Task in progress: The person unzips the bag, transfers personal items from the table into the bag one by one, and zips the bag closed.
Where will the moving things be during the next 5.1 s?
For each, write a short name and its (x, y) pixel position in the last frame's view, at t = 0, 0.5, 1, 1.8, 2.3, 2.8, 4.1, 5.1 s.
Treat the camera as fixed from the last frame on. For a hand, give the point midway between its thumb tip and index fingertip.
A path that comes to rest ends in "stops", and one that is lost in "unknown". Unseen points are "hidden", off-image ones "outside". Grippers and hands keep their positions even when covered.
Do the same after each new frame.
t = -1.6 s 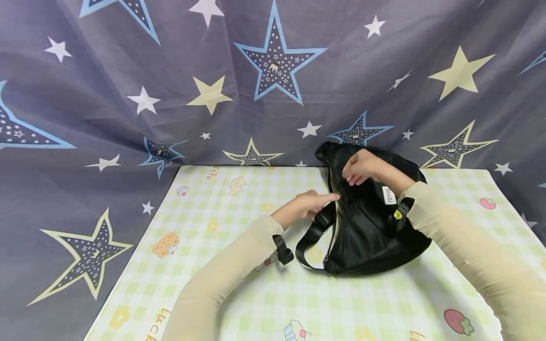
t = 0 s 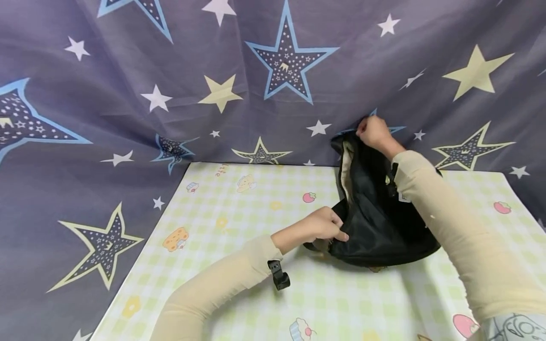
black crescent shoulder bag: (379, 208) (368, 176) (347, 174) (349, 177) (350, 177) (336, 168) (329, 196) (333, 164)
left hand: (331, 231) (304, 170) (290, 148) (280, 162) (271, 172) (258, 131) (260, 134) (259, 125)
right hand: (353, 133) (429, 115) (407, 140) (402, 135) (409, 134) (433, 131) (389, 216) (387, 122)

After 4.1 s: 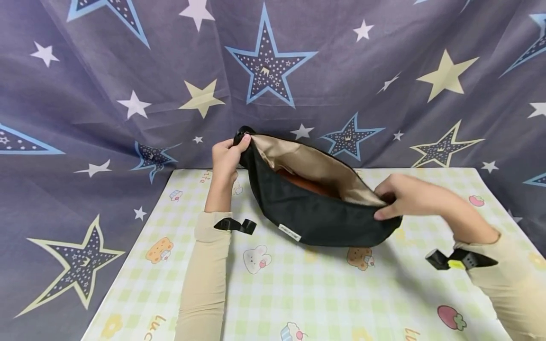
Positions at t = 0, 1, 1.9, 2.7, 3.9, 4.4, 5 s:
black crescent shoulder bag: (314, 198) (317, 166) (319, 170) (329, 162) (334, 172) stops
left hand: (243, 138) (242, 129) (248, 135) (259, 139) (275, 145) (277, 146) (277, 139)
right hand: (372, 214) (367, 123) (366, 136) (377, 137) (323, 134) (279, 139) (277, 136)

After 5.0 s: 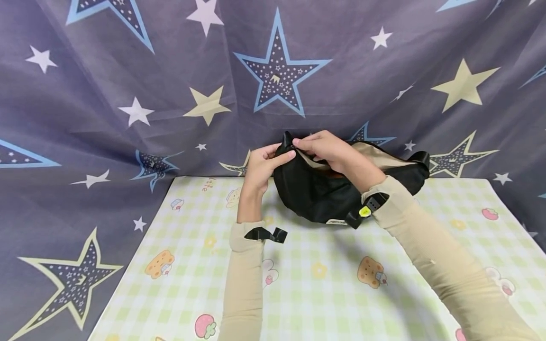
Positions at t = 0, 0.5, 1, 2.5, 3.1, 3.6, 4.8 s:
left hand: (285, 149) (280, 152) (280, 153) (277, 160) (278, 162) (277, 160) (269, 157)
right hand: (286, 145) (283, 139) (281, 147) (290, 164) (287, 167) (284, 169) (300, 176)

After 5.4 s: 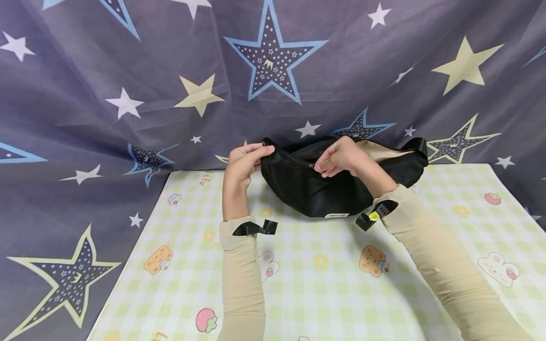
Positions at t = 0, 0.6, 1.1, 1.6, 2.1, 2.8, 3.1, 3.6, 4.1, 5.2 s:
left hand: (264, 147) (262, 147) (263, 141) (265, 139) (264, 140) (255, 141) (255, 141) (254, 143) stops
right hand: (309, 168) (315, 167) (321, 164) (323, 162) (325, 162) (341, 160) (345, 158) (363, 155) (378, 149) (400, 140)

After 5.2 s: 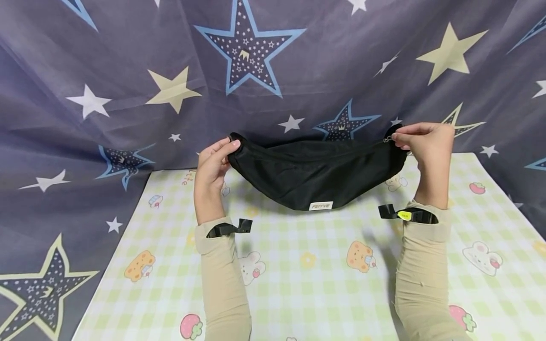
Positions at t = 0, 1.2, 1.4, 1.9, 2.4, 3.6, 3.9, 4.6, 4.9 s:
black crescent shoulder bag: (317, 171) (315, 172) (315, 172) (314, 171) (315, 175) (314, 178) (311, 174) (319, 178) (310, 160)
left hand: (231, 142) (230, 143) (230, 143) (227, 144) (232, 146) (237, 175) (237, 166) (227, 146) (219, 141)
right hand: (385, 134) (396, 131) (396, 130) (394, 129) (392, 145) (380, 183) (371, 166) unknown

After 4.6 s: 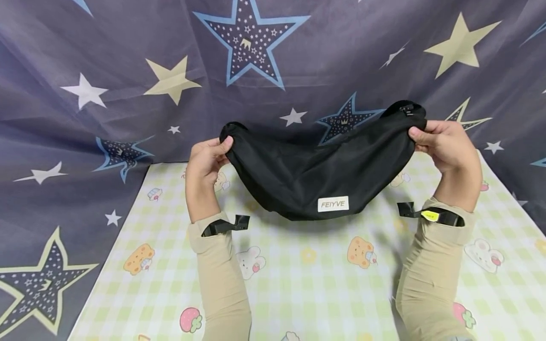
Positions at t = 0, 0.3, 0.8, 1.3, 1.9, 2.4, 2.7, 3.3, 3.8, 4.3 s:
black crescent shoulder bag: (321, 173) (312, 155) (306, 157) (306, 159) (305, 156) (305, 162) (305, 164) stops
left hand: (227, 139) (219, 134) (218, 136) (220, 134) (220, 137) (223, 146) (223, 149) (220, 149) (222, 153) (221, 154)

